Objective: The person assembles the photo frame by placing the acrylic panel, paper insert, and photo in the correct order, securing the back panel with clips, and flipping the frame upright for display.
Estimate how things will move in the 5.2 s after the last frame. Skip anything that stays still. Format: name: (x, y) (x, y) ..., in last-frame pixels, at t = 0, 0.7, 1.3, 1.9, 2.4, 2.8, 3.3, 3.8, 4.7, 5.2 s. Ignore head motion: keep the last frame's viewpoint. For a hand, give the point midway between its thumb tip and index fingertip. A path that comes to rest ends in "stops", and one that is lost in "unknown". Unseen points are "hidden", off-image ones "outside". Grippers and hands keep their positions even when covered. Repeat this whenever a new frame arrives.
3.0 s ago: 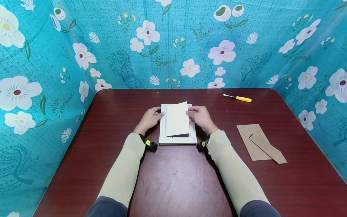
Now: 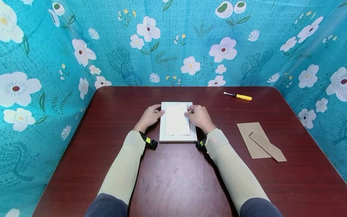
right hand: (188, 112) (189, 112) (190, 113) (190, 114) (195, 113) (200, 113) (206, 113) (213, 113) (229, 117) (241, 122)

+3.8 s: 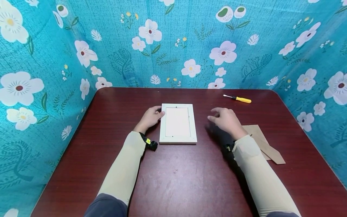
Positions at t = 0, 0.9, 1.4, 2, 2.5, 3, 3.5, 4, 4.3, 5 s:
right hand: (213, 115) (228, 119) (241, 124) (251, 132) (258, 142) (262, 148) (263, 147) (266, 147) (265, 147) (262, 141)

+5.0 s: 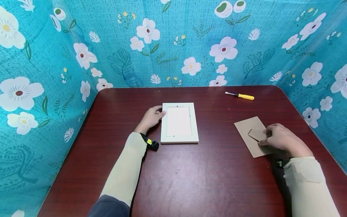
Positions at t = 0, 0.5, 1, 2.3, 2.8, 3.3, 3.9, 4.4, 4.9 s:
brown back panel with stand: (255, 137) (251, 135) (248, 129) (247, 120) (246, 119) (244, 113) (233, 112) (223, 112) (217, 113)
right hand: (265, 139) (261, 138) (257, 133) (261, 116) (264, 111) (260, 110) (248, 107) (238, 107) (231, 108)

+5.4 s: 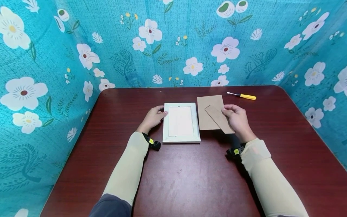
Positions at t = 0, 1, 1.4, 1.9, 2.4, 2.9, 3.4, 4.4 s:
brown back panel with stand: (212, 113) (196, 115) (192, 116) (188, 116) (185, 117) (183, 117) stops
right hand: (225, 107) (209, 110) (204, 111) (200, 112) (197, 112) (195, 113) (193, 113) (193, 115)

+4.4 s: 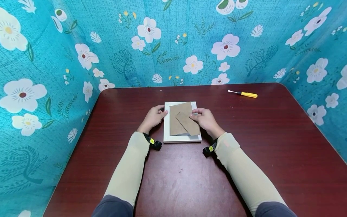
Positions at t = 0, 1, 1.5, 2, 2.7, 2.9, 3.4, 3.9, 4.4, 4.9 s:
right hand: (193, 114) (193, 115) (193, 116) (190, 120) (190, 126) (190, 126) (201, 118) (217, 110) (225, 104) (231, 97)

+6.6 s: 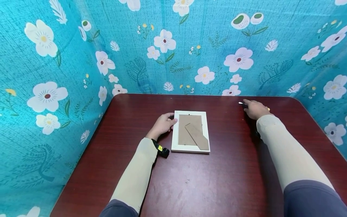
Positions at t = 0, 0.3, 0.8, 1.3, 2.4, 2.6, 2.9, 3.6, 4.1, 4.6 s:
yellow-handled screwdriver: (253, 105) (253, 107) (252, 109) (251, 108) (238, 109) (235, 109) (232, 110) (223, 112) (212, 113) (203, 116)
right hand: (248, 105) (250, 105) (251, 107) (248, 105) (232, 105) (229, 106) (225, 108) (216, 111) (206, 113) (199, 114)

